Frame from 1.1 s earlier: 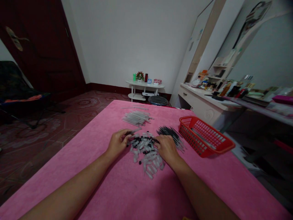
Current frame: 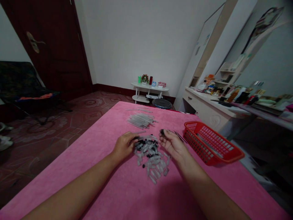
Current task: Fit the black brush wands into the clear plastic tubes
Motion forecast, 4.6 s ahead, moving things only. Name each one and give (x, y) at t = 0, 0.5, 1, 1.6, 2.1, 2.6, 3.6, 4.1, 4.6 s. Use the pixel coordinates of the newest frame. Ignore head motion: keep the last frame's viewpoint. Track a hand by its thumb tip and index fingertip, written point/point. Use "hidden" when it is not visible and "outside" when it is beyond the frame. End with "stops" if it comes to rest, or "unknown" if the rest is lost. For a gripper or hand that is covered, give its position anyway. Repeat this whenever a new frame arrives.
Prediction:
clear plastic tube: (137, 138) (137, 138) (138, 137) (139, 138) (139, 139) (140, 139) (141, 140) (141, 141) (129, 126)
small black end plug: hidden hidden hidden (152, 136) (152, 137) (151, 138) hidden hidden (131, 118)
left hand: (138, 139)/(140, 137) (137, 138)/(139, 137) (138, 139)/(140, 136) (138, 140)/(140, 137) (137, 141)/(140, 139) (137, 142)/(140, 140) (138, 142)/(140, 141) (138, 142)/(141, 141) (132, 132)/(132, 130)
right hand: (162, 131)/(162, 132) (157, 128)/(157, 131) (154, 135)/(154, 133) (154, 137)/(152, 134) (153, 137)/(151, 137) (152, 137)/(154, 142) (153, 137)/(155, 144) stops

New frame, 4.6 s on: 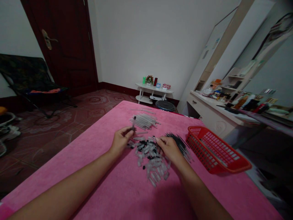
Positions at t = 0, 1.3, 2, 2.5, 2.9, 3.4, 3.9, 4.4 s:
clear plastic tube: (133, 125) (128, 128) (132, 133) (134, 136) (135, 140) (133, 138) (135, 139) (137, 136)
small black end plug: (135, 118) (119, 122) (121, 126) (122, 131) (122, 133) (121, 132) (124, 131) (123, 131)
left hand: (135, 132)/(135, 129) (134, 130)/(131, 129) (139, 135)/(136, 133) (142, 140)/(138, 139) (144, 144)/(139, 141) (143, 142)/(138, 140) (143, 145)/(140, 142) (140, 136)/(140, 137)
right hand: (156, 138)/(158, 147) (152, 140)/(150, 136) (149, 146)/(147, 144) (150, 145)/(148, 144) (150, 148)/(151, 150) (150, 146)/(149, 146) (150, 149)/(148, 150) (155, 143)/(152, 143)

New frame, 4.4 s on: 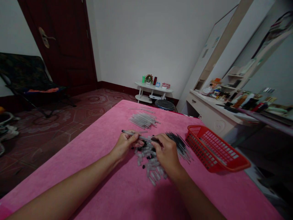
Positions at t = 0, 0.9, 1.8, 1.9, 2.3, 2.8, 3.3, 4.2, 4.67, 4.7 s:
clear plastic tube: (136, 136) (139, 136) (208, 136) (208, 137) hidden hidden hidden hidden hidden hidden
clear plastic tube: hidden hidden hidden hidden (140, 138) (139, 137) (139, 136) (143, 139) (132, 130) (132, 129)
thin black wand: hidden hidden hidden hidden hidden (170, 143) (160, 137) (156, 139) hidden hidden
left hand: (140, 135)/(140, 136) (141, 136)/(140, 134) (133, 139)/(137, 133) (131, 138)/(136, 133) (133, 137)/(136, 133) (131, 137)/(135, 136) (130, 136)/(135, 136) (136, 143)/(139, 141) (135, 131)/(135, 136) (134, 130)/(134, 135)
right hand: (154, 142)/(151, 142) (150, 145)/(150, 143) (213, 134)/(215, 134) (212, 133)/(214, 135) (179, 144)/(178, 143) (176, 149)/(175, 148) (170, 140)/(166, 139) (166, 140)/(161, 140) (166, 133)/(164, 133) (165, 135)/(162, 135)

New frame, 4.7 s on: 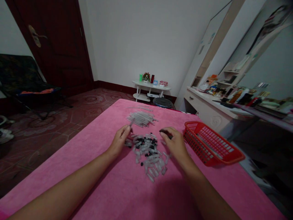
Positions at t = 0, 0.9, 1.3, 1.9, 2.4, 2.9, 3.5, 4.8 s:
clear plastic tube: (130, 127) (128, 124) (127, 125) (129, 127) (128, 127) (134, 131) (138, 138) (141, 139)
left hand: (131, 128)/(132, 133) (131, 128)/(134, 129) (132, 130)/(132, 128) (134, 131)/(133, 129) (135, 129)/(133, 129) (138, 134)/(138, 132) (138, 140)/(142, 137) (139, 142)/(142, 140)
right hand: (162, 132)/(160, 132) (158, 142)/(156, 141) (158, 143)/(159, 144) (158, 141)/(155, 140) (147, 140)/(148, 140) (150, 138)/(152, 137) (157, 135)/(156, 133) (153, 138)/(154, 141)

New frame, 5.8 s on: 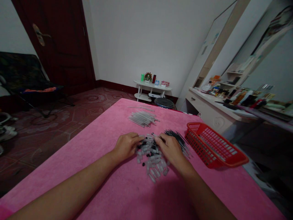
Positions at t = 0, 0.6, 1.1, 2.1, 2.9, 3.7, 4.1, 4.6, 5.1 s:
clear plastic tube: (143, 139) (139, 136) (139, 136) (139, 139) (141, 138) (141, 139) (141, 139) (136, 131) (134, 130)
small black end plug: hidden hidden hidden (156, 140) (151, 141) (149, 142) (149, 141) (144, 129) (124, 120)
left hand: (141, 143)/(144, 140) (136, 139)/(141, 137) (136, 139)/(141, 137) (140, 142)/(138, 143) (138, 136)/(134, 145) (138, 136)/(134, 143) (138, 135)/(134, 143) (136, 129)/(133, 137) (138, 130)/(135, 128)
right hand: (156, 138)/(158, 145) (154, 158)/(149, 156) (159, 152)/(154, 150) (159, 141)/(157, 139) (154, 144)/(152, 143) (153, 144)/(149, 144) (152, 144)/(150, 145) (165, 137)/(162, 137) (149, 143)/(148, 142)

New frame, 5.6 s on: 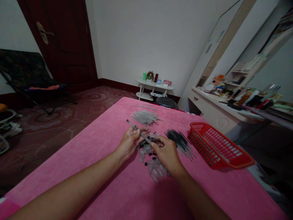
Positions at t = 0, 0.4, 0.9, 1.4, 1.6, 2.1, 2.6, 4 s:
clear plastic tube: (139, 132) (138, 134) (144, 135) (151, 141) (149, 142) (149, 144) (150, 141) (212, 132)
small black end plug: (128, 120) (125, 129) (129, 132) hidden hidden hidden hidden hidden
left hand: (142, 130)/(139, 129) (148, 138)/(146, 135) (133, 123)/(151, 134) unknown
right hand: (152, 143)/(150, 144) (157, 140)/(154, 139) (161, 139)/(158, 138) (162, 139)/(159, 139) (160, 140)/(157, 141) (159, 141)/(158, 147) (160, 140)/(157, 143) (218, 132)/(217, 136)

